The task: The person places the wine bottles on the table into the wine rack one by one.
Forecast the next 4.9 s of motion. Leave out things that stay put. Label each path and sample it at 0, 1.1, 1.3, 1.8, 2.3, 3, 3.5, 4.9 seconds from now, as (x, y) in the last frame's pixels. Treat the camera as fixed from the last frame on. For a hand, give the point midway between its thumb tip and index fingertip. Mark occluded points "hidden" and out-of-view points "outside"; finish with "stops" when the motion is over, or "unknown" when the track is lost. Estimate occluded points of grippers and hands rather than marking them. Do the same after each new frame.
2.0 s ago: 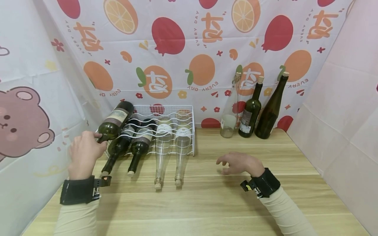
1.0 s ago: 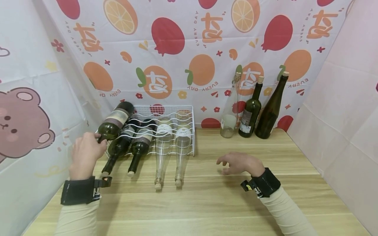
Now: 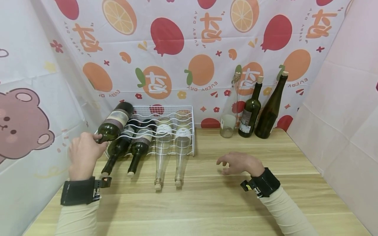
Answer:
clear glass bottle with white label: (229, 113) (229, 113) (229, 113) (229, 113) (230, 112) (229, 112) (222, 118) (210, 138)
left hand: (93, 140) (123, 137) (138, 143) (158, 156) (166, 164) (165, 162) stops
right hand: (210, 171) (213, 166) (215, 162) (221, 142) (219, 128) (217, 122) (213, 128) (214, 141)

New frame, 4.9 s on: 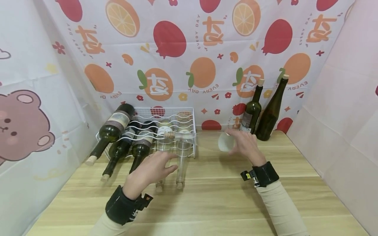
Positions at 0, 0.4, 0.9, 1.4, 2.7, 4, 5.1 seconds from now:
clear glass bottle with white label: (211, 140) (211, 149) (209, 156) (202, 163) (195, 157) (175, 135) (147, 125)
left hand: (168, 163) (168, 158) (175, 159) (185, 165) (180, 162) (155, 142) (133, 129)
right hand: (216, 143) (215, 149) (213, 157) (206, 163) (211, 154) (213, 168) (211, 168)

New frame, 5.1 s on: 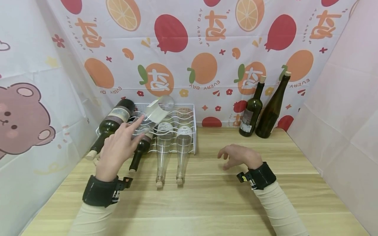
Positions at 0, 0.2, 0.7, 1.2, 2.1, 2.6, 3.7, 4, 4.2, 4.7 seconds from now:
clear glass bottle with white label: (148, 121) (146, 122) (143, 121) (139, 123) stops
left hand: (133, 125) (132, 126) (128, 127) (126, 128) (128, 129) (125, 131) (124, 133) (123, 133) (122, 133) (124, 131)

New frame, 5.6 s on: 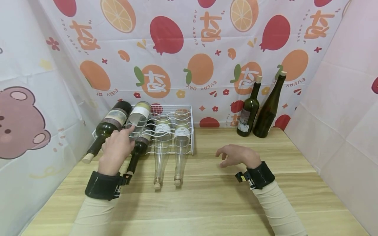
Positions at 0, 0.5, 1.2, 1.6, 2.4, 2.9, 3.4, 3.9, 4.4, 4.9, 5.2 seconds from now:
left hand: (123, 134) (117, 134) (119, 135) (121, 136) (123, 135) (123, 135) (129, 137) (146, 142) (163, 152) (166, 155) (166, 154)
right hand: (209, 163) (209, 163) (209, 164) (208, 164) (209, 164) (209, 164) (209, 163) (210, 162) (212, 160) (223, 148) (228, 139)

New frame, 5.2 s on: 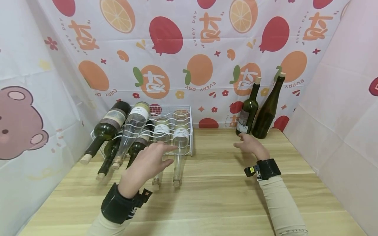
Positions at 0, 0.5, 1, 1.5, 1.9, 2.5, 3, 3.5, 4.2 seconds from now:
dark green wine bottle with label: (247, 113) (247, 113) (247, 113) (245, 111) (245, 111) (247, 113) (233, 122) (229, 133) (226, 144)
left hand: (165, 155) (163, 153) (161, 152) (159, 150) (158, 150) (159, 151) stops
right hand: (227, 139) (232, 134) (231, 129) (233, 124) (234, 124) (235, 126) (227, 135) (228, 145) (226, 152)

